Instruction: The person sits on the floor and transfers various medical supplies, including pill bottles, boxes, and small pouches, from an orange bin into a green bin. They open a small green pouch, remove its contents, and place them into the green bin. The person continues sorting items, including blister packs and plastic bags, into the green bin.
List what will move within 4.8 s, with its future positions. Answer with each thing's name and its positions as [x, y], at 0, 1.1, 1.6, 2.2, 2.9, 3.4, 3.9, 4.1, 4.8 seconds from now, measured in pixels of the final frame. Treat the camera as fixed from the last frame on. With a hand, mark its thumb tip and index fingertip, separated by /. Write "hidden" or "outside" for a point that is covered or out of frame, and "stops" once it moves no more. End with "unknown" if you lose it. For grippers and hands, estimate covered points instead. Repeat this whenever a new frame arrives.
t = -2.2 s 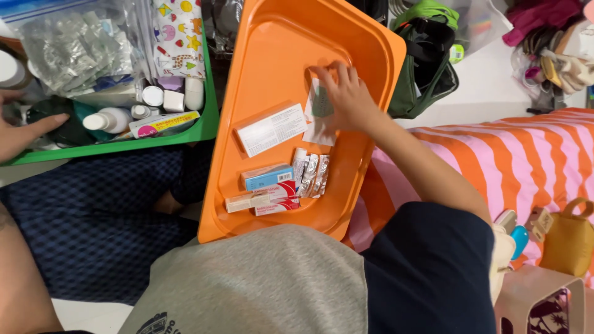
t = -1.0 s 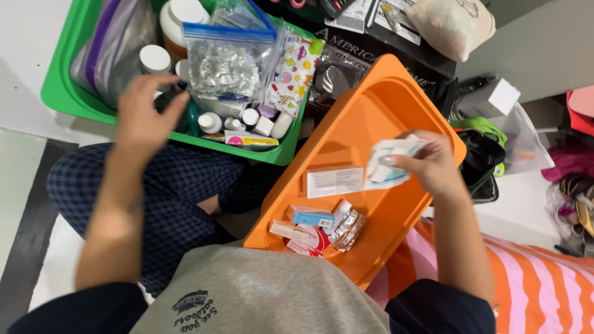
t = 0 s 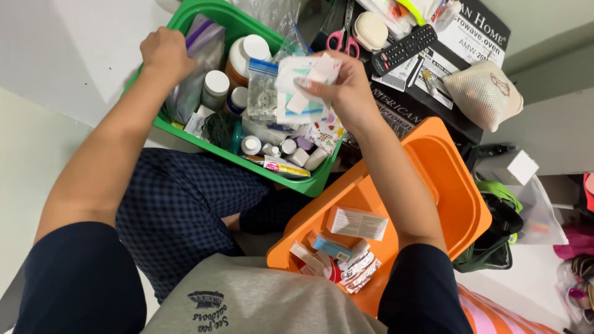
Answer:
bunch of white and teal sachets: [304, 89] [320, 119] [242, 138] [253, 137] [223, 212] [213, 216] [231, 209] [215, 211] [256, 264]
clear pouch with purple zipper: [195, 67] [203, 66] [202, 63] [134, 107] [166, 264] [160, 263] [167, 255] [146, 261] [162, 284]
left hand: [190, 62]/[174, 44] [193, 48]/[193, 39] [195, 41]/[194, 37] [113, 109]/[83, 112] [177, 190]/[177, 176] [172, 191]/[173, 184] [117, 296]/[121, 293] [110, 281]/[109, 271] [132, 286]/[147, 272]
right hand: [303, 83]/[305, 66] [318, 114]/[318, 97] [237, 131]/[206, 104] [249, 138]/[218, 90] [221, 209]/[192, 187] [211, 213]/[193, 188] [221, 195]/[222, 184] [211, 200]/[203, 185] [259, 252]/[239, 262]

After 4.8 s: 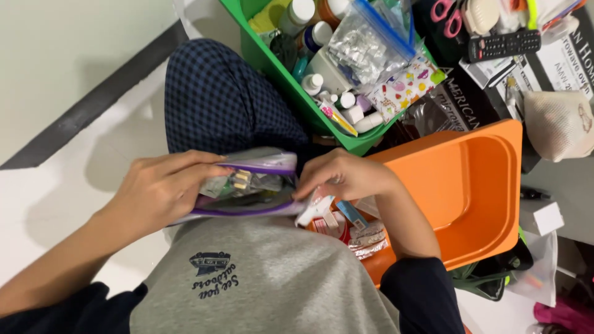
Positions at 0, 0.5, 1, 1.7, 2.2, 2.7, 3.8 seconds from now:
bunch of white and teal sachets: [315, 208] [233, 183] hidden hidden hidden hidden hidden
clear pouch with purple zipper: [246, 184] [242, 172] [222, 172] [227, 169] [244, 179] [238, 171] [231, 171]
left hand: [203, 177]/[223, 169] [219, 204]/[232, 160] [215, 199]/[221, 145] [182, 177]/[172, 156] [192, 187]/[185, 171] [179, 167]/[172, 143] [167, 145]/[158, 137]
right hand: [319, 199]/[302, 199] [258, 197]/[239, 185] [224, 177]/[213, 165] [199, 167]/[173, 136] [192, 178]/[183, 171] [186, 155]/[183, 136] [177, 137]/[170, 111]

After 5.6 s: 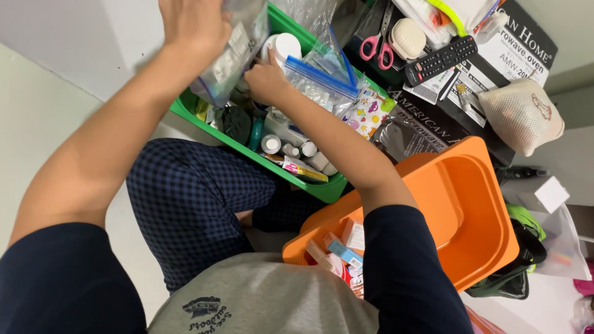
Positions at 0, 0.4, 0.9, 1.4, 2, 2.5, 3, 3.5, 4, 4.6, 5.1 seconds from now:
clear pouch with purple zipper: [232, 51] [242, 31] [236, 64] [238, 61] [239, 48] [229, 43] [235, 50] [219, 69] stops
small dark green pouch: [235, 123] [235, 123] [235, 123] [235, 123] [235, 123] [235, 123] [235, 123] [243, 133] [249, 133] [243, 138] [243, 138]
left hand: [222, 14]/[219, 4] [238, 62]/[244, 11] [246, 62]/[250, 31] [244, 67]/[252, 19] [233, 74]/[268, 34] [231, 84]/[256, 62] [235, 91]/[238, 88] [238, 113]/[235, 109] [245, 149]/[250, 118] [250, 135]/[259, 114] [237, 107]/[246, 110]
right hand: [252, 98]/[254, 81] [254, 95]/[252, 77] [249, 103]/[249, 72] [255, 144]/[237, 117] [289, 70]/[285, 21] [270, 76]/[262, 58] [262, 111]/[260, 108] [272, 114]/[256, 90] [394, 274]/[389, 242] [358, 229]/[356, 215] [357, 229]/[354, 217]

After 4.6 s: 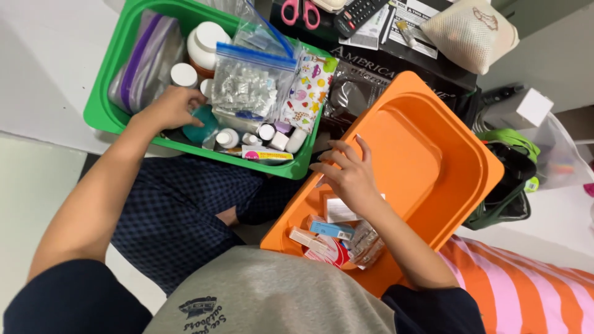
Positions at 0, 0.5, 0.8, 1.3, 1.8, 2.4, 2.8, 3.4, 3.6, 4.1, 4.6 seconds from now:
white and green medicine box: [343, 210] [343, 210] [343, 210] [343, 210] [350, 200] [359, 199] [349, 191] [340, 198] [299, 167] [191, 128] [185, 134]
teal round case: [200, 124] [194, 106] stops
left hand: [200, 126]/[202, 103] [178, 103]/[188, 103] [181, 109]/[191, 103] [188, 136]/[170, 120] [243, 134]/[239, 124] [341, 215]/[347, 172] [334, 181]/[337, 160] [328, 184]/[330, 169] [282, 160]/[278, 140] [180, 120]/[174, 105] [162, 133]/[161, 122]
right hand: [321, 180]/[314, 166] [322, 181]/[314, 169] [318, 183]/[313, 171] [325, 194]/[316, 157] [370, 204]/[371, 180] [380, 207]/[369, 175] [379, 174]/[354, 177] [355, 205]/[339, 186] [347, 227]/[334, 192] [332, 243]/[319, 206] [340, 244]/[328, 210]

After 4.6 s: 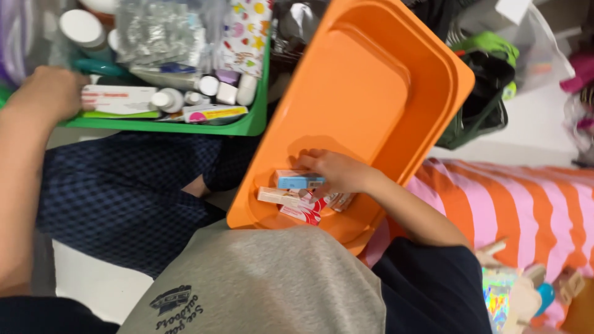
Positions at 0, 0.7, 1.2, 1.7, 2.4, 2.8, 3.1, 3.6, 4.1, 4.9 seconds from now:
blue and white medicine box: [299, 180] [296, 172] [308, 186] [310, 190] [254, 162] [94, 58] [116, 79] [111, 80] [113, 80] [122, 83]
red and white ketoconazole box: [303, 209] [303, 209] [303, 209] [303, 209] [303, 209] [303, 209] [303, 209] [303, 209] [303, 209] [310, 191]
slim cream ointment box: [280, 197] [280, 197] [280, 197] [280, 197] [280, 197] [280, 197] [280, 197] [280, 197] [280, 197] [307, 149]
left hand: [91, 105]/[85, 91] [252, 145]/[246, 126] [279, 194]/[294, 165] [269, 189]/[265, 180] [235, 158]/[227, 136] [75, 64]/[61, 37] [105, 86]/[100, 67] [103, 93]/[96, 72] [196, 133]/[172, 131] [306, 195]/[290, 131]
right hand: [314, 198]/[297, 164] [306, 184]/[292, 160] [324, 188]/[295, 168] [330, 208]/[309, 169] [320, 209]/[297, 164] [315, 187]/[300, 147] [315, 188]/[303, 151] [328, 180]/[313, 144] [311, 194]/[305, 167] [321, 177]/[309, 156]

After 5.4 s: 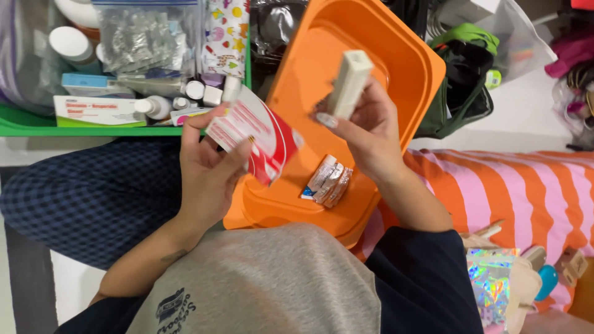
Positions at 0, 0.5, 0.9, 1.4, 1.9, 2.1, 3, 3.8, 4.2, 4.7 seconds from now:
red and white ketoconazole box: [253, 135] [261, 128] [286, 145] [286, 144] [244, 112] [245, 117] [255, 134] [249, 143] stops
slim cream ointment box: [348, 85] [340, 144] [347, 192] [347, 196] [292, 140] [296, 144] [348, 130] [315, 150] stops
left hand: [247, 148]/[226, 113] [257, 157]/[221, 126] [260, 147]/[270, 131] [268, 155]/[276, 123] [266, 155]/[228, 96] [274, 166]/[227, 98] [287, 173]/[221, 123] [279, 174]/[219, 135] stops
right hand: [327, 126]/[330, 93] [300, 168]/[305, 131] [295, 188]/[317, 153] [291, 188]/[307, 153] [304, 166]/[303, 129] [308, 163]/[316, 132] [345, 136]/[327, 111] [315, 146]/[303, 128] [319, 149]/[303, 129] [321, 147]/[303, 129]

